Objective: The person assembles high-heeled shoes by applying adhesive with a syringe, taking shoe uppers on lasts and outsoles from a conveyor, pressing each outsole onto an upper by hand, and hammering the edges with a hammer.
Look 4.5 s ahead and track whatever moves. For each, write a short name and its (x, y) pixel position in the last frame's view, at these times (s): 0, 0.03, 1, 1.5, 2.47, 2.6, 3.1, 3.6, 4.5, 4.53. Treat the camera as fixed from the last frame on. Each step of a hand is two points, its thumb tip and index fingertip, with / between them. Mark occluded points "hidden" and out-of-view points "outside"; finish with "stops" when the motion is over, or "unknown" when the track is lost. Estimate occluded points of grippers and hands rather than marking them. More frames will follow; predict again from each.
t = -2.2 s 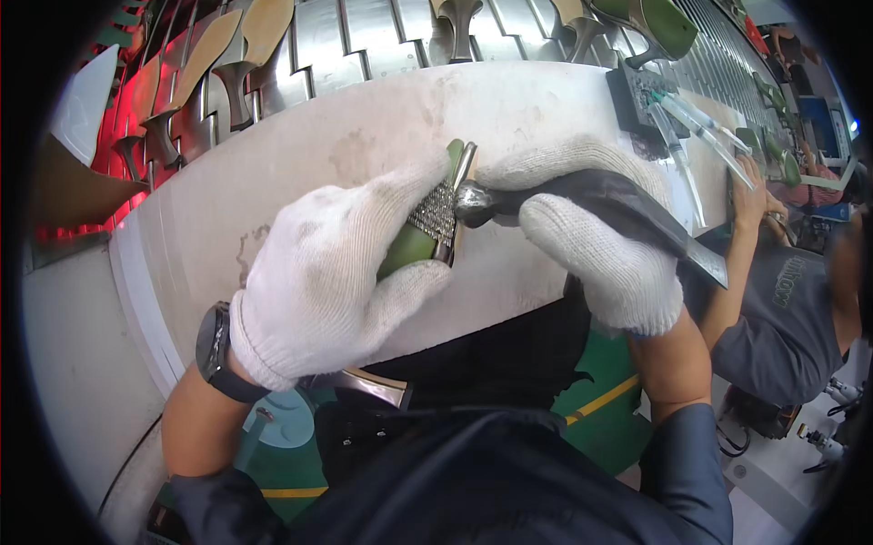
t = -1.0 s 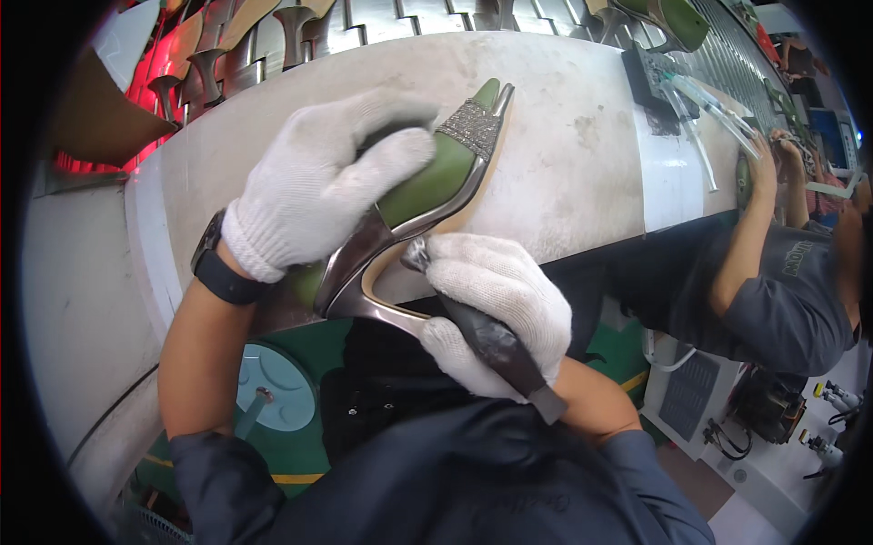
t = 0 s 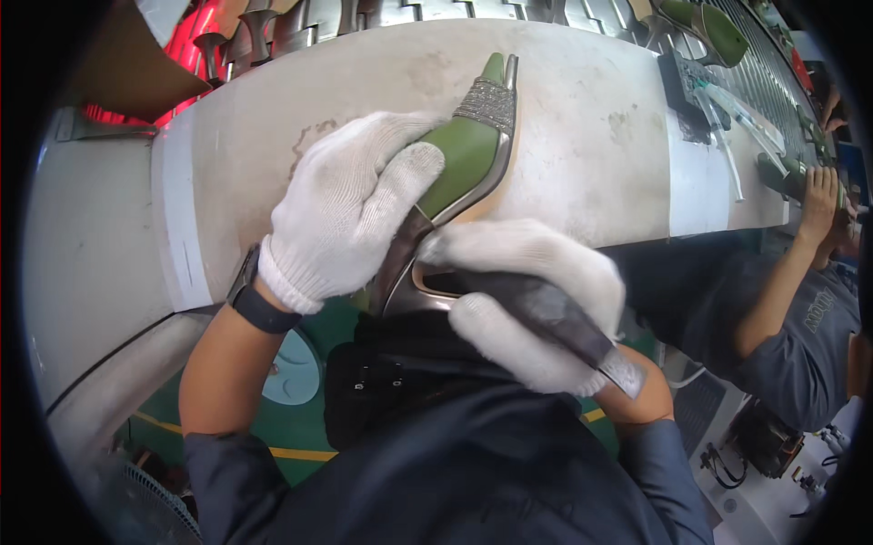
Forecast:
green high-heeled shoe on last with sole attached: (450, 177) (449, 180) (453, 178) (450, 179) (491, 174) (491, 182) (495, 192) (524, 182) (481, 195) (476, 190)
cobbler's hammer: (535, 307) (545, 312) (510, 331) (509, 326) (649, 245) (661, 222) (653, 204) (659, 132) (636, 222) (634, 209)
left hand: (421, 155)/(432, 125) (420, 156)/(430, 125) (417, 153)/(429, 124) (421, 145)/(430, 119) (526, 216)/(506, 103) (527, 211)/(506, 109) (499, 234)/(507, 101) (511, 232)/(511, 106) (515, 215)/(513, 102) (509, 218)/(506, 102)
right hand: (461, 314)/(465, 263) (475, 308)/(487, 254) (459, 302)/(454, 265) (457, 301)/(458, 259) (603, 242)/(592, 188) (611, 213)/(611, 167) (584, 211)/(593, 153) (593, 136)/(579, 128) (564, 218)/(553, 163) (565, 208)/(549, 162)

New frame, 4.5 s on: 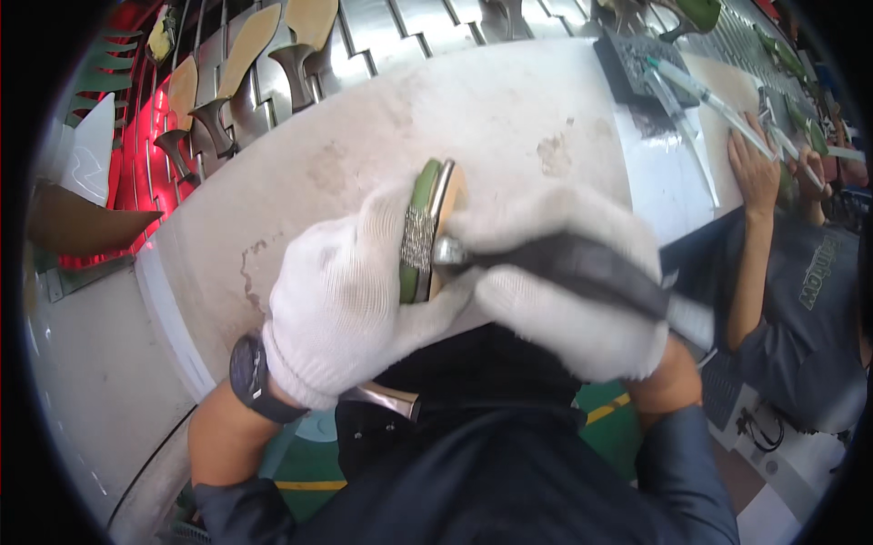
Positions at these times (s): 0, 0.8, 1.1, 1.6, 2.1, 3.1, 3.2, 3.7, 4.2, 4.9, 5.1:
green high-heeled shoe on last with sole attached: (416, 270) (389, 476) (423, 478) (301, 440) (289, 326) (298, 307) (300, 307) (314, 301) (332, 311) (326, 305) (325, 310)
cobbler's hammer: (573, 266) (662, 397) outside outside (514, 455) (510, 471) (518, 485) (512, 415) (457, 237) (356, 175) (360, 183)
left hand: (457, 285)/(426, 169) (447, 458)/(420, 434) (482, 445)/(444, 452) (499, 484)/(487, 469) (399, 366)/(357, 367) (392, 349)/(371, 352) (394, 350)/(371, 356) (397, 354)/(373, 360) (418, 350)/(391, 380) (419, 360)/(392, 381) (409, 353)/(390, 374)
right hand: (492, 286)/(469, 237) (577, 355)/(563, 285) outside outside (467, 459)/(448, 429) (453, 463)/(435, 445) (461, 474)/(438, 459) (455, 421)/(432, 372) (414, 321)/(400, 278) (354, 281)/(336, 250) (337, 270)/(369, 268)

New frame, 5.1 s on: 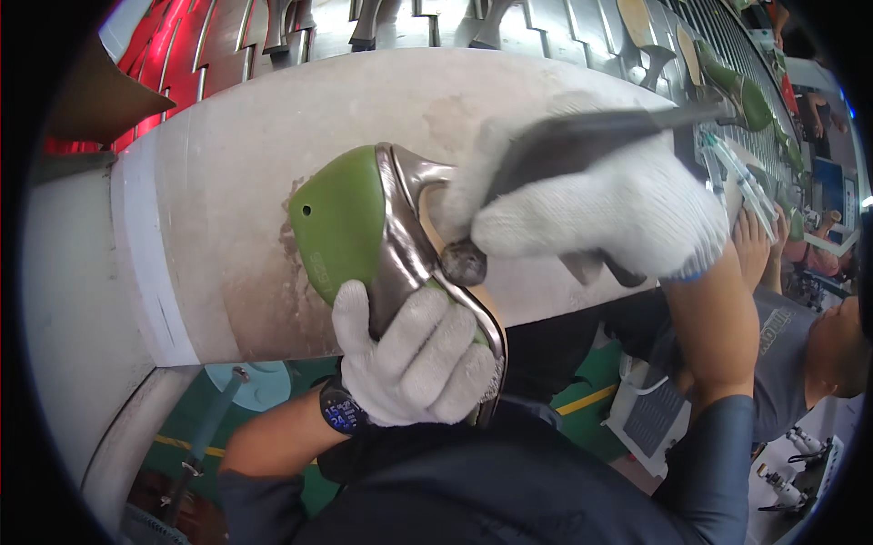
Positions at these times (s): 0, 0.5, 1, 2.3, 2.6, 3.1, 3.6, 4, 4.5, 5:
green high-heeled shoe on last with sole attached: (396, 259) (362, 162) (293, 239) (424, 362) (427, 366) (431, 366) (429, 370) (426, 372) (421, 366) (394, 355)
cobbler's hammer: (566, 147) (575, 187) (600, 186) stops
adhesive syringe with green tip: hidden hidden hidden (563, 399) (524, 439) (524, 439) (533, 439) (534, 438) (555, 449) (772, 219)
left hand: (476, 323)/(480, 342) (435, 306)/(473, 305) (148, 357)/(300, 215) (476, 419)/(463, 341) (480, 429)/(473, 349) (480, 432)/(466, 342) (481, 435)/(465, 340) (481, 436)/(464, 340) (486, 424)/(472, 341) (497, 423)/(493, 341)
right hand: (497, 219)/(499, 227) (609, 204)/(608, 168) (698, 222)/(704, 192) (576, 453)/(584, 422) outside/(523, 490) (562, 543)/(541, 486) (610, 540)/(562, 474) (602, 537)/(565, 479) (643, 535)/(594, 473) (805, 225)/(773, 202)

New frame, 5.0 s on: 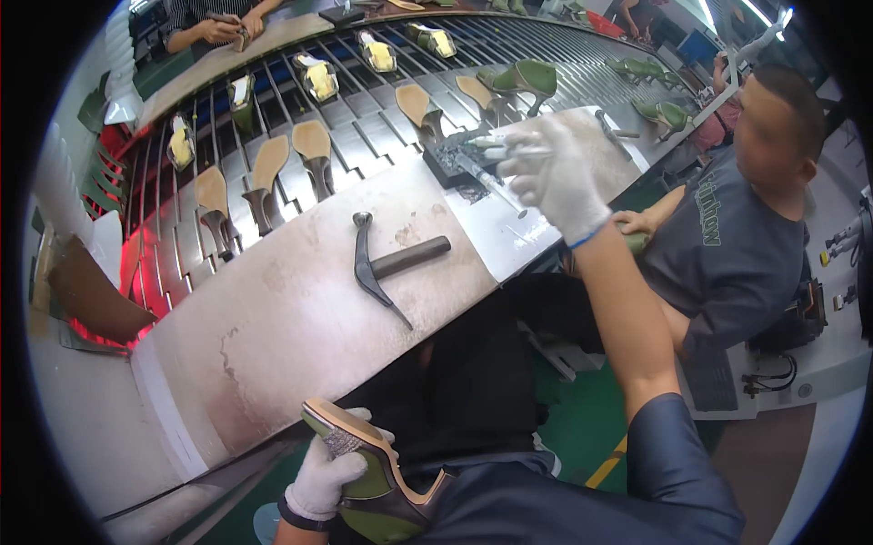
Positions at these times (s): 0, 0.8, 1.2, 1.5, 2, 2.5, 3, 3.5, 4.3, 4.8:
green high-heeled shoe on last with sole attached: (368, 474) (421, 465) (404, 451) (307, 401) (195, 368) (139, 391) (141, 408) stops
green shoe upper on last: (378, 53) (378, 53) (378, 53) (378, 53) (378, 53) (378, 53) (378, 53) (378, 53) (293, 100) (167, 399)
tan outsole with metallic heel: (419, 109) (419, 109) (419, 109) (419, 109) (419, 109) (419, 109) (417, 106) (404, 27) (343, 63) (250, 304)
left hand: (362, 460)/(362, 412) (438, 487)/(440, 432) (401, 458)/(398, 402) (229, 370)/(275, 357) (180, 413)/(167, 385) (135, 432)/(100, 429) (288, 393)/(240, 348) (288, 397)/(242, 358) (274, 392)/(224, 347) (192, 410)/(157, 375)
right hand: (545, 115)/(504, 140) (411, 438)/(364, 389) (408, 431)/(375, 373) (349, 444)/(299, 411) (301, 349)/(282, 306) (287, 284)/(291, 259) (428, 125)/(436, 116) (399, 42)/(421, 43) (319, 108)/(341, 115) (244, 311)/(254, 327)

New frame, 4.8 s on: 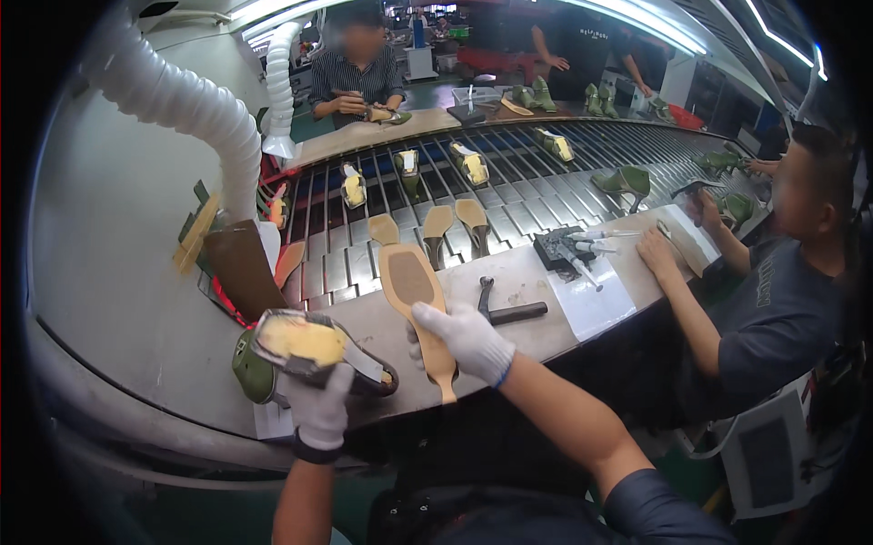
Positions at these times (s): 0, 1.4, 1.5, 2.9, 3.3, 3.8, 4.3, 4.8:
green shoe upper on last: (321, 352) (342, 350) (367, 334) (379, 343) (386, 343) (368, 348) (393, 343) (372, 333)
tan outsole with metallic heel: (420, 307) (494, 399) (492, 413) (411, 382) (407, 386) (398, 350) (417, 329) (387, 375)
left hand: (345, 363)/(320, 332) (315, 339)/(331, 313) (350, 334)/(354, 300) (384, 362)/(395, 316) (349, 329)/(397, 326) (314, 279)/(380, 286) (369, 279)/(395, 262) (326, 328)/(352, 319)
right hand: (417, 309)/(414, 325) (531, 419)/(522, 394) (496, 415)/(484, 412) (428, 402)/(420, 408) (419, 406)/(413, 411) (414, 355)/(410, 379) (435, 318)/(423, 329) (409, 396)/(408, 400)

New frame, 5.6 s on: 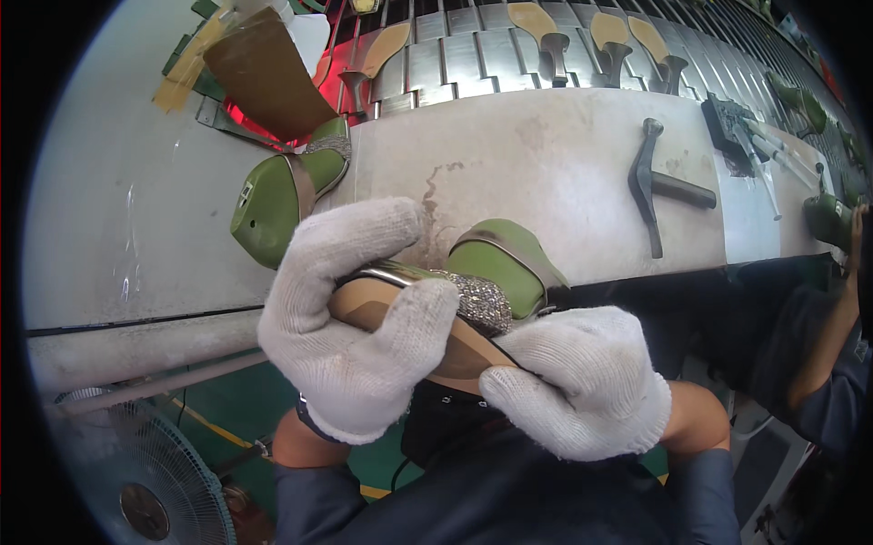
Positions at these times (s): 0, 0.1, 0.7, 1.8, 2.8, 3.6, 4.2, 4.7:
green shoe upper on last: (477, 283) (477, 283) (463, 249) (514, 283) (477, 278) (497, 267) (490, 279) (527, 246)
tan outsole with metallic heel: (457, 347) (457, 347) (429, 300) (550, 290) (503, 282) (524, 258) (504, 262) (504, 263)
left hand: (400, 262)/(388, 221) (385, 271)/(386, 226) (339, 203)/(350, 190) (509, 172)/(530, 171) (427, 205)/(504, 192) (427, 109)/(515, 129) (470, 144)/(518, 152) (453, 296)/(491, 189)
right hand: (485, 385)/(496, 355) (481, 383)/(493, 351) (479, 328)/(518, 323) (582, 309)/(596, 240) (544, 329)/(503, 281) (517, 217)/(507, 179) (515, 243)/(497, 217) (501, 335)/(485, 269)

